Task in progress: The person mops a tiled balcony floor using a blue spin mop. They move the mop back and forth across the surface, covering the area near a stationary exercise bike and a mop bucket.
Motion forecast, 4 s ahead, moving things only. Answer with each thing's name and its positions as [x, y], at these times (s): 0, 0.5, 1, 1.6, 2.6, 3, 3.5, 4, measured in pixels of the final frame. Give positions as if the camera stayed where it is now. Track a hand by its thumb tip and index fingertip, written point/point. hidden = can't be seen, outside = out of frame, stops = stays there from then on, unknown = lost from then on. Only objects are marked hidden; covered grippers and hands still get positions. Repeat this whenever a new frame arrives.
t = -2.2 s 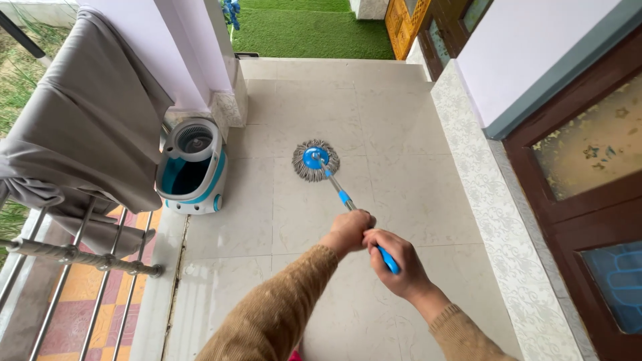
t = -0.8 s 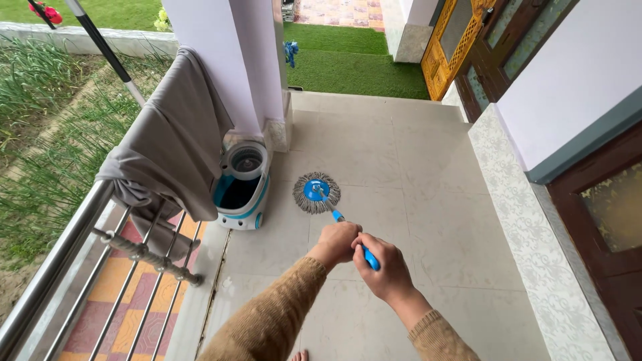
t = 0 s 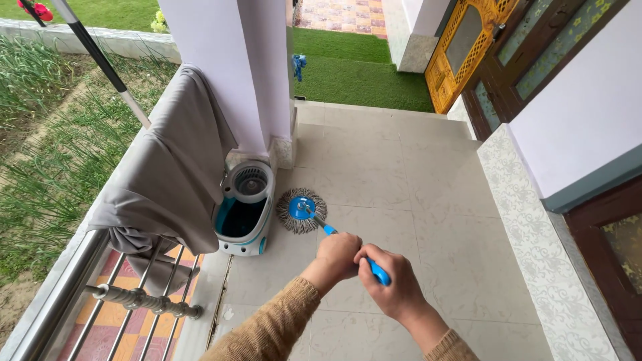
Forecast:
blue spin mop: [328, 229] [315, 219] [316, 255] outside outside [332, 321] [339, 317] [356, 221]
left hand: [353, 258]/[353, 261] [335, 261]/[333, 259] [335, 288]/[335, 287] outside outside outside/[348, 360] outside [364, 256]/[366, 256]
right hand: [364, 263]/[361, 268] [340, 266]/[338, 267] [340, 308]/[338, 307] outside outside outside outside [361, 276]/[366, 269]

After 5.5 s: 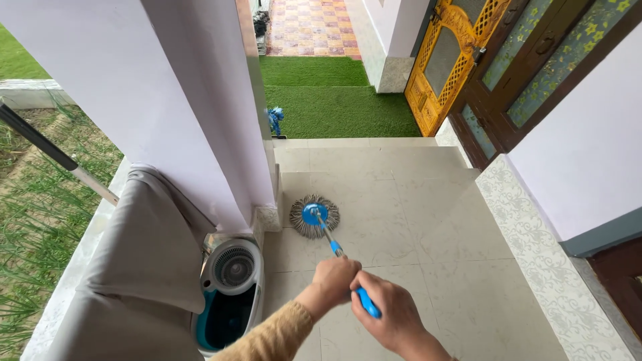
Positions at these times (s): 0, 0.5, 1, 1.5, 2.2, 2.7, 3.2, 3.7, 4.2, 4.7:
blue spin mop: [334, 246] [347, 226] [378, 221] [456, 214] [461, 203] [486, 212] [535, 220] [561, 209] [575, 201] outside
left hand: [352, 279]/[353, 277] [371, 273]/[371, 266] [389, 252]/[391, 252] [485, 266]/[475, 263] [464, 245]/[465, 246] [488, 252]/[488, 256] [542, 258]/[540, 261] [568, 249]/[567, 250] [576, 241]/[574, 243] outside
right hand: [355, 296]/[357, 292] [371, 282]/[373, 273] [393, 262]/[396, 261] [520, 248]/[520, 265] [497, 243]/[504, 253] [523, 247]/[523, 257] [590, 244]/[603, 265] [612, 245]/[614, 256] [612, 240]/[613, 249] outside

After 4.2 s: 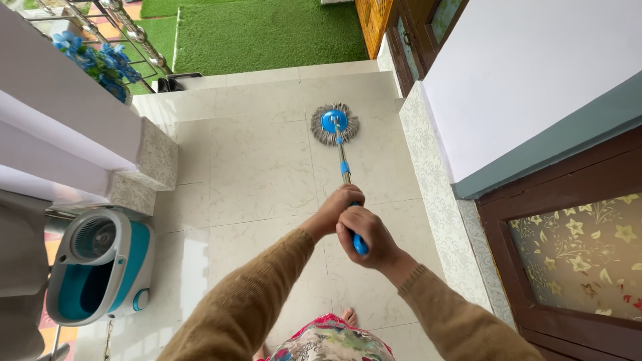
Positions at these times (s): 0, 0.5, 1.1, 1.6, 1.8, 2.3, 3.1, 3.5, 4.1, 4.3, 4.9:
blue spin mop: [344, 167] [393, 175] [429, 171] [416, 163] [386, 170] [220, 199] [207, 261] [324, 295] outside outside outside
left hand: [360, 211]/[357, 214] [413, 228]/[412, 230] [446, 224]/[446, 223] [423, 208]/[430, 211] [395, 213]/[402, 217] [250, 230]/[252, 234] [269, 265]/[265, 254] [366, 293]/[355, 287] [343, 360]/[336, 358] outside outside
right hand: [339, 225]/[344, 235] [412, 233]/[419, 248] [449, 223]/[451, 240] [432, 214]/[432, 226] [395, 225]/[399, 236] [206, 265]/[217, 271] outside outside outside outside outside

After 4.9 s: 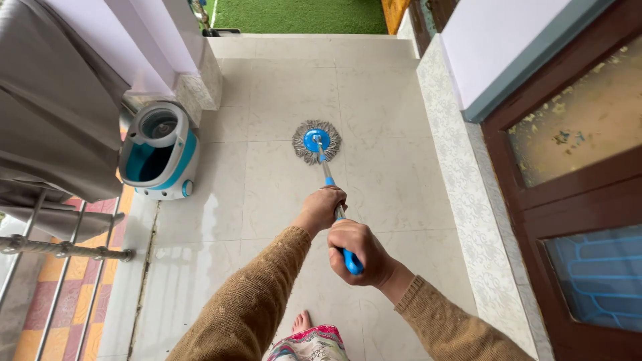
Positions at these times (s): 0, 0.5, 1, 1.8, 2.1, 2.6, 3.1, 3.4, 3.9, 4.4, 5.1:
blue spin mop: [329, 182] [430, 241] [394, 293] [342, 194] [312, 208] [311, 172] [284, 172] [299, 143] [302, 97] [271, 74] [217, 46]
left hand: [339, 206]/[340, 210] [432, 250]/[436, 254] [397, 290]/[399, 291] [367, 228]/[368, 222] [363, 241]/[363, 235] [326, 208]/[332, 196] [319, 199]/[326, 194] [311, 179]/[318, 161] [328, 132]/[330, 125] [303, 113]/[306, 105] [251, 84]/[257, 83]
right hand: [330, 245]/[341, 257] [466, 319]/[475, 337] outside [366, 239]/[367, 234] [362, 243]/[363, 248] [314, 213]/[320, 203] [302, 202]/[312, 193] [295, 175]/[302, 170] [319, 101]/[329, 109] [288, 81]/[299, 84] [226, 51]/[229, 42]

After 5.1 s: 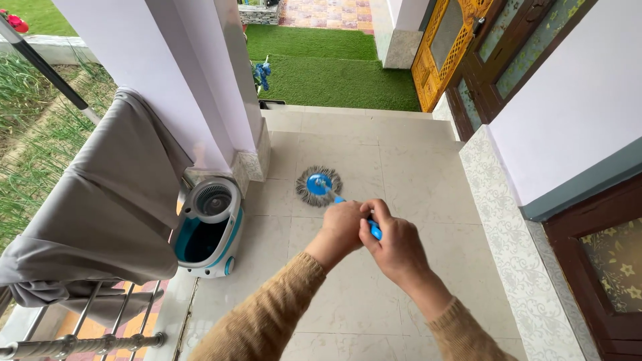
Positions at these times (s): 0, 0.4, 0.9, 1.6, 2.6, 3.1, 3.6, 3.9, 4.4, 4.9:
blue spin mop: [337, 200] [311, 189] [313, 159] [309, 117] [279, 79] [300, 38] [294, 60] [289, 49] [272, 51] [283, 55]
left hand: [358, 229]/[362, 225] [321, 223]/[324, 219] [326, 193]/[329, 188] [321, 152]/[323, 146] [287, 108]/[290, 105] [307, 50]/[306, 36] [308, 91]/[308, 93] [301, 76]/[299, 78] [285, 80]/[283, 81] [298, 90]/[295, 88]
right hand: [364, 224]/[366, 213] [318, 221]/[318, 214] [326, 182]/[326, 172] [324, 125]/[323, 119] [280, 85]/[281, 79] [299, 18]/[297, 20] [297, 33]/[296, 39] [292, 46]/[291, 48] [274, 41]/[273, 47] [283, 41]/[289, 46]

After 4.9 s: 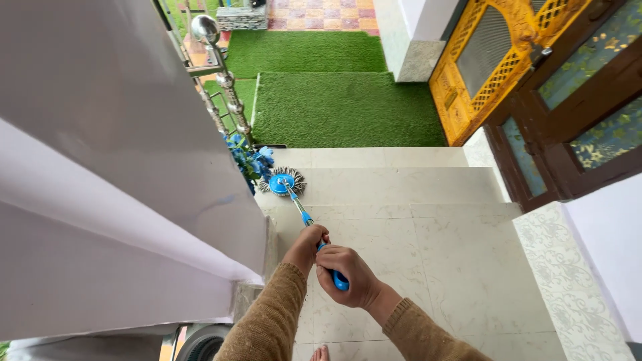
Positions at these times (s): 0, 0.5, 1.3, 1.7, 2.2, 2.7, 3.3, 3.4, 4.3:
blue spin mop: [306, 218] [363, 215] [312, 222] [392, 229] [512, 230] [487, 222] [491, 178] [497, 176] [524, 208]
left hand: [326, 232]/[321, 232] [383, 233]/[377, 233] [332, 226]/[332, 227] [400, 243]/[397, 240] [499, 249]/[497, 250] [464, 237]/[459, 238] [468, 211]/[477, 207] [488, 190]/[484, 194] [520, 230]/[515, 227]
right hand: [319, 267]/[332, 278] [356, 260]/[362, 266] [328, 265]/[340, 278] [432, 272]/[442, 289] [545, 280]/[556, 294] [510, 279]/[524, 285] [520, 196]/[522, 209] [531, 190]/[538, 206] [511, 245]/[512, 251]

